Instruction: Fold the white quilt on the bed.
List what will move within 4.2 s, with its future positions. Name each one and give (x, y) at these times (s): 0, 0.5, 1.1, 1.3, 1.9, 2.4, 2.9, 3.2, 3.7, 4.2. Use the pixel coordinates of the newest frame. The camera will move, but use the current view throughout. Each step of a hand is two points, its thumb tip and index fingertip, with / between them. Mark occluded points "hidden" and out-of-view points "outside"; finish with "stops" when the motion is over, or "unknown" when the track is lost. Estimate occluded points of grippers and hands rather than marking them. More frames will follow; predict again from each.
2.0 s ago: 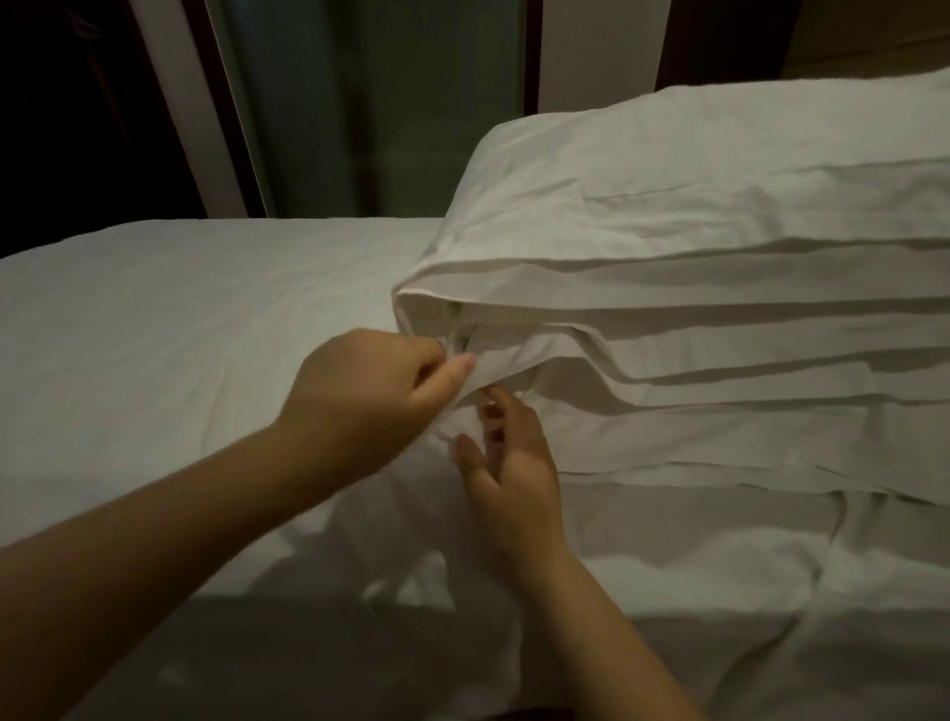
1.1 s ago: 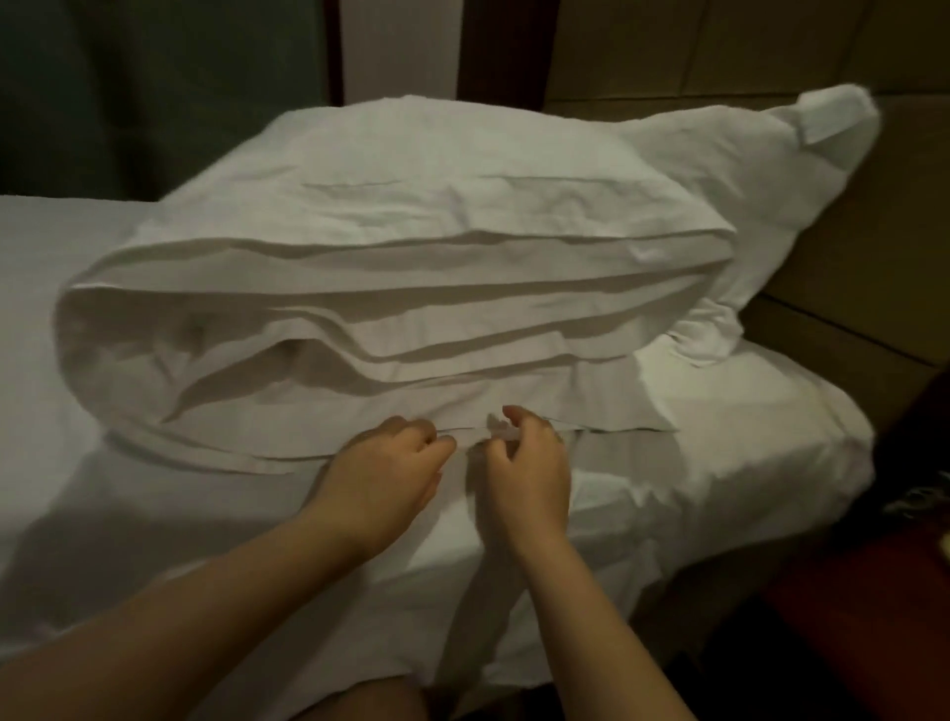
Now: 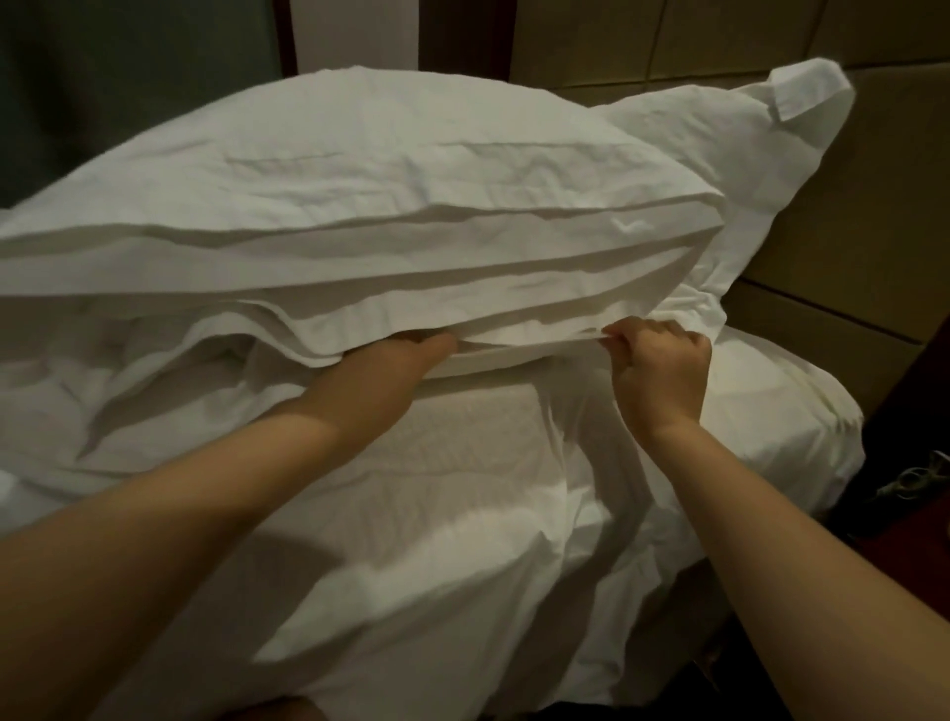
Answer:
white folded quilt: (349, 245) (346, 273) (348, 274) (345, 273) (348, 270) (358, 272) (372, 273) (380, 276) (383, 276) (390, 272)
left hand: (417, 361)/(456, 319) (447, 444)/(424, 464) (414, 428)/(432, 405) (376, 443)/(399, 414) (336, 467)/(374, 419) (377, 460)/(363, 444) (330, 412)/(340, 419) (335, 432)/(333, 419) (320, 420)/(313, 413) (316, 355)/(310, 352)
right hand: (610, 333)/(612, 338) (591, 432)/(597, 434) (555, 426)/(550, 411) (597, 407)/(590, 396) (603, 371)/(604, 377) (567, 423)/(578, 422) (605, 402)/(606, 399) (587, 427)/(586, 422) (604, 353)/(605, 357) (536, 391)/(538, 382)

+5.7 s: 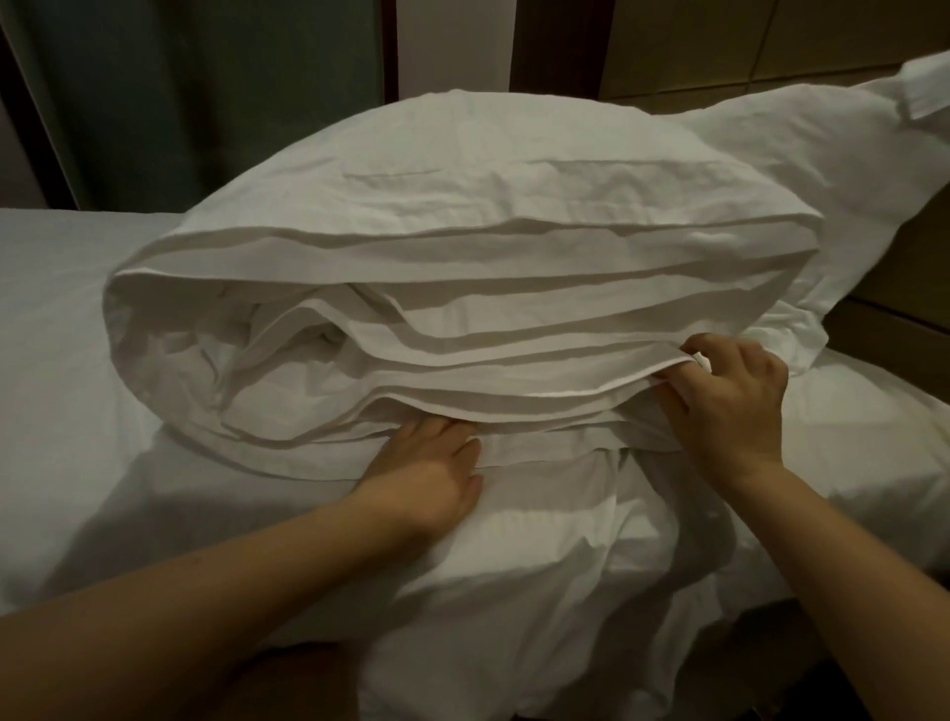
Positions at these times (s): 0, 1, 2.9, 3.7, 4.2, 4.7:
white folded quilt: (460, 271) (445, 269) (482, 287) (413, 271) (404, 276) (400, 275)
left hand: (494, 461)/(486, 437) (478, 461)/(476, 453) (234, 474)/(249, 466) (159, 440)/(169, 446) (143, 408)/(128, 419) (138, 348)/(154, 282)
right hand: (657, 368)/(668, 364) (674, 332)/(691, 340) (572, 463)/(576, 465) (247, 460)/(280, 479) (224, 450)/(241, 453) (232, 411)/(273, 362)

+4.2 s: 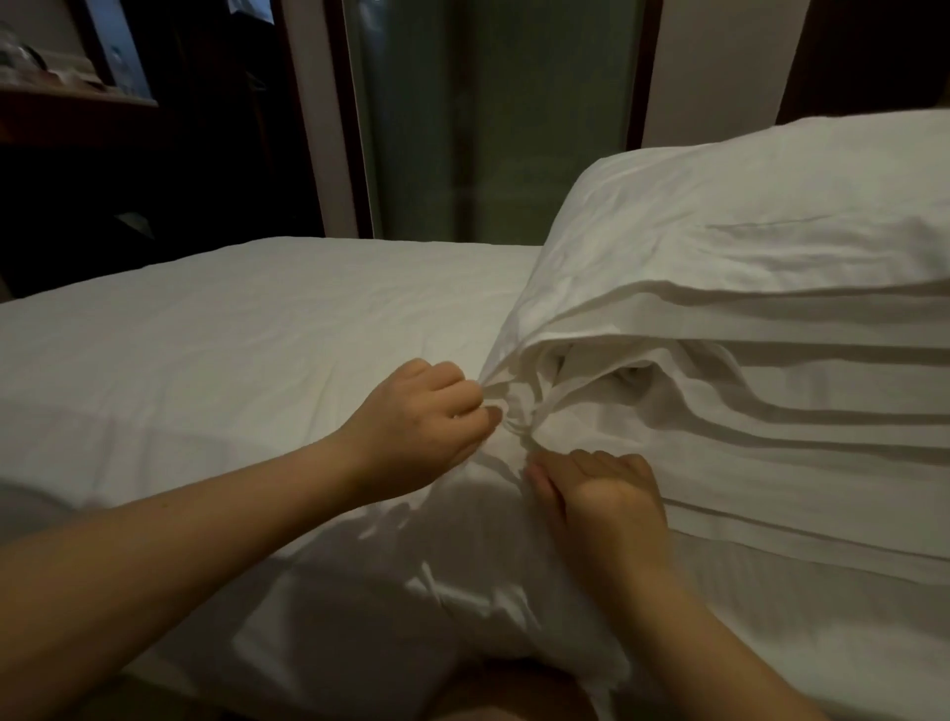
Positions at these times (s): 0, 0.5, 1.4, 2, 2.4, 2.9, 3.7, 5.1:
white folded quilt: (757, 320) (752, 318) (778, 324) (785, 324) (779, 325) (785, 328) (843, 324) (814, 315)
left hand: (489, 412)/(473, 418) (497, 362)/(515, 308) (566, 344)/(542, 351) (508, 352)/(515, 374) (538, 380)/(503, 412) (543, 394)/(503, 439) (838, 482)/(862, 458) (858, 337)/(860, 351)
right hand: (541, 462)/(542, 467) (545, 427)/(577, 387) (547, 417)/(560, 400) (564, 416)/(564, 431) (577, 427)/(563, 429) (553, 424)/(540, 419) (816, 472)/(817, 438) outside

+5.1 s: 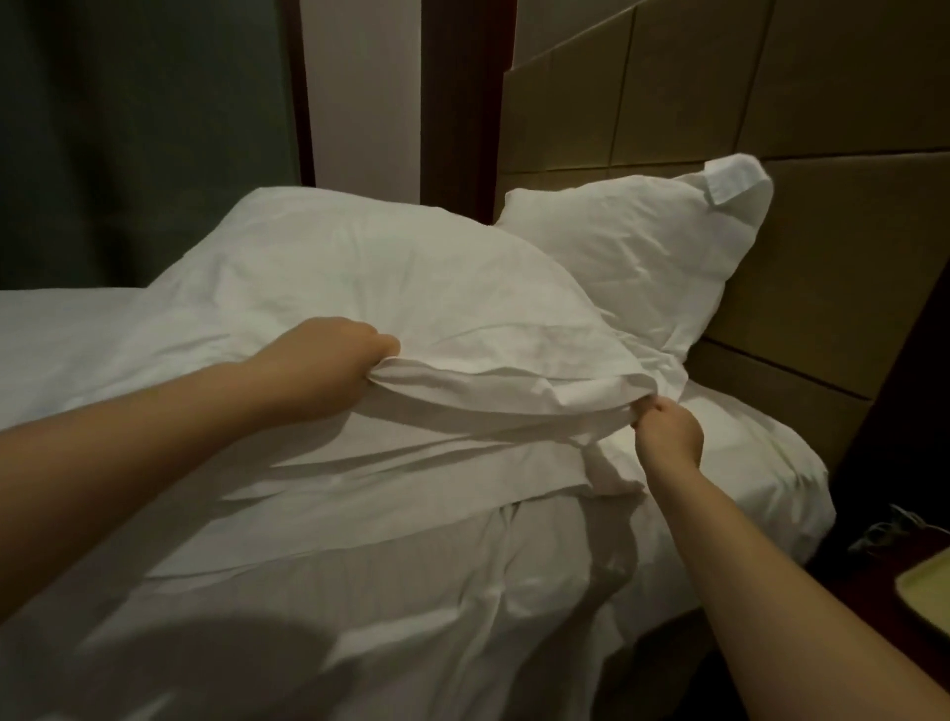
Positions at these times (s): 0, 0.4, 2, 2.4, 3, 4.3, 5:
white folded quilt: (356, 349) (357, 332) (396, 345) (393, 350) (408, 361) (346, 318) (346, 318)
left hand: (372, 364)/(368, 375) (406, 380)/(419, 359) (282, 450)/(308, 449) (239, 510)/(266, 514) (218, 510)/(231, 534) unknown
right hand: (650, 389)/(631, 416) (586, 440)/(620, 424) (561, 392)/(549, 401) unknown

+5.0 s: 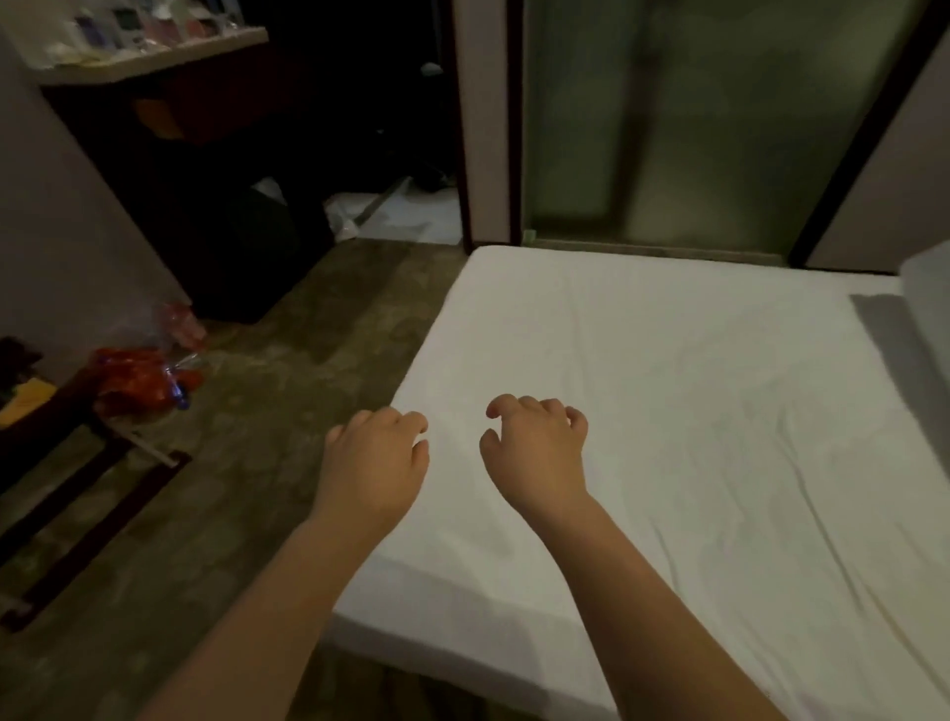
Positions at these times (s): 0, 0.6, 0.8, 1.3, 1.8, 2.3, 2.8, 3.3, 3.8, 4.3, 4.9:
white folded quilt: (932, 305) (932, 305) (932, 305) (932, 305) (932, 305) (932, 305) (932, 305) (932, 305) (932, 305) (932, 305) outside
left hand: (428, 424)/(429, 409) (384, 255)/(407, 254) (365, 193)/(389, 186) (457, 133)/(474, 134) (537, 122)/(546, 127) (583, 105)/(587, 112) (713, 74)/(719, 83) (884, 84)/(915, 77) outside outside outside
right hand: (496, 424)/(490, 405) (424, 264)/(440, 257) (386, 189)/(406, 186) (466, 140)/(482, 135) (542, 128)/(554, 129) (592, 117)/(602, 121) (722, 82)/(732, 87) (872, 92)/(886, 97) outside outside outside

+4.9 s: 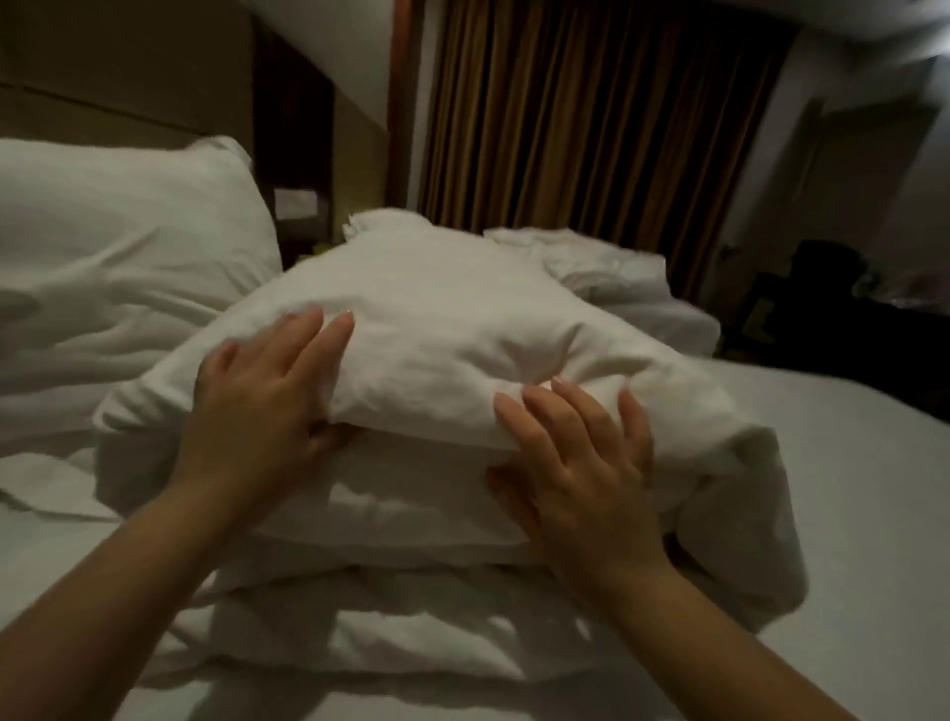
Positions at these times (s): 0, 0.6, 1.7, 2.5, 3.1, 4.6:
white folded quilt: (453, 431) (469, 413) (447, 408) (391, 393) (411, 394) (427, 389)
left hand: (362, 413)/(343, 318) (220, 430)/(182, 407) (254, 488)/(180, 387) (737, 538)/(720, 551) (781, 423)/(742, 417) (642, 472)/(710, 373)
right hand: (501, 461)/(507, 393) (596, 446)/(601, 375) (649, 512)/(670, 439) (855, 491)/(855, 429) (675, 547)/(643, 528) (609, 529)/(578, 548)

